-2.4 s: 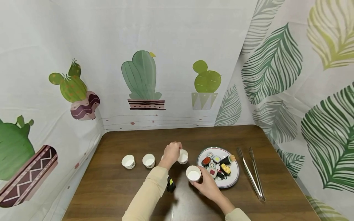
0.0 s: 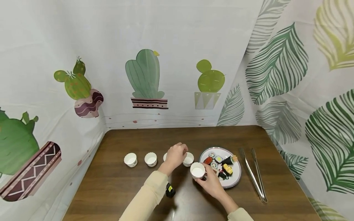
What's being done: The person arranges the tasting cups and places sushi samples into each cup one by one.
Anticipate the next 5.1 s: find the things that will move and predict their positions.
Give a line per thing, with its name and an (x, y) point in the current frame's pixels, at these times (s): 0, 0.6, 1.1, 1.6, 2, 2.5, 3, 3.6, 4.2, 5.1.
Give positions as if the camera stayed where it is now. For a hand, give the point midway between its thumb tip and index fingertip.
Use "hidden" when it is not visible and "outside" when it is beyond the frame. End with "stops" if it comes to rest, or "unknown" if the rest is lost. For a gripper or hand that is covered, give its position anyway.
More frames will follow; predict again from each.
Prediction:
white paper tasting cup: (198, 171) (192, 171) (189, 171) (187, 173) (186, 173) (183, 173) (174, 168) (150, 170) (134, 175) (125, 180)
white paper tasting cup: (199, 176) (193, 176) (190, 177) (188, 178) stops
left hand: (187, 153) (191, 158) (187, 164) (184, 166) (183, 166) (182, 164) (175, 160) (150, 163) (132, 169) (122, 174)
right hand: (199, 173) (194, 173) (190, 173) (188, 175) stops

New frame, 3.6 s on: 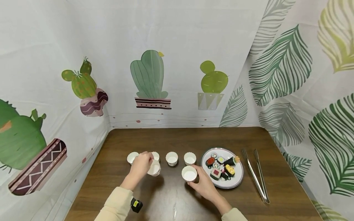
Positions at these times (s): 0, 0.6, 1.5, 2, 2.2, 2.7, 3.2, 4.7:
white paper tasting cup: (154, 168) (137, 174) (128, 178) stops
white paper tasting cup: (189, 174) (190, 173) (189, 174) (190, 174) (190, 175) (190, 174) (189, 174) (182, 176)
left hand: (153, 162) (135, 167) (125, 173) (124, 174) (125, 174) (124, 173) (133, 164) (182, 168)
right hand: (191, 175) (191, 175) (191, 176) (192, 176) (192, 176) (192, 176) (191, 175) (183, 177)

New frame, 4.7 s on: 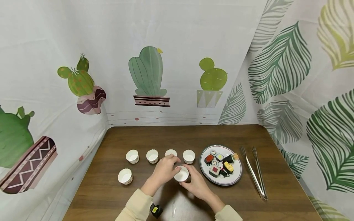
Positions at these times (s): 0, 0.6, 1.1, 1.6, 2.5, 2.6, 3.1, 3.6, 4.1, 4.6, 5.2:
white paper tasting cup: (181, 174) (181, 174) (181, 174) (182, 173) (182, 172) (181, 172) (169, 165) (157, 168) (151, 173) (150, 177) (150, 177)
left hand: (181, 166) (179, 168) (179, 167) (179, 165) (180, 163) (180, 162) (168, 156) (155, 160) (150, 166) (149, 170) (148, 171)

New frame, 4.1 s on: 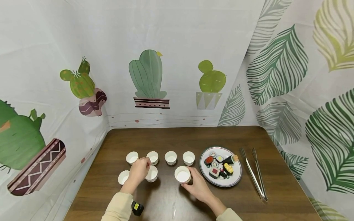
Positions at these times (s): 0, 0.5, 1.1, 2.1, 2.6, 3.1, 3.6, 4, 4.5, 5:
left hand: (150, 167) (149, 171) (148, 172) (152, 168) (163, 163) (174, 164) (182, 168) (182, 170) (181, 169) (180, 167)

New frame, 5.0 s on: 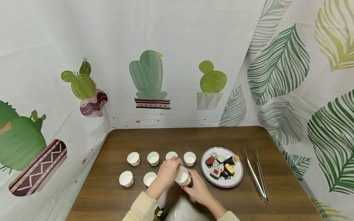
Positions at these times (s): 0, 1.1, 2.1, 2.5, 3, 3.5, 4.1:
white paper tasting cup: (182, 176) (170, 172) (172, 179) stops
left hand: (181, 168) (169, 165) (171, 173) stops
right hand: (185, 179) (190, 179) stops

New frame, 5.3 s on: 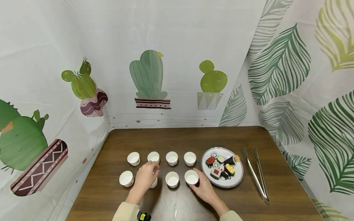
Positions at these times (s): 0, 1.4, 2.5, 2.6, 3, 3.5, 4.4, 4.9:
left hand: (159, 171) (142, 168) (135, 159) stops
right hand: (194, 178) (195, 178) (200, 177) (201, 177) (209, 176) (227, 174) (259, 176) (263, 181)

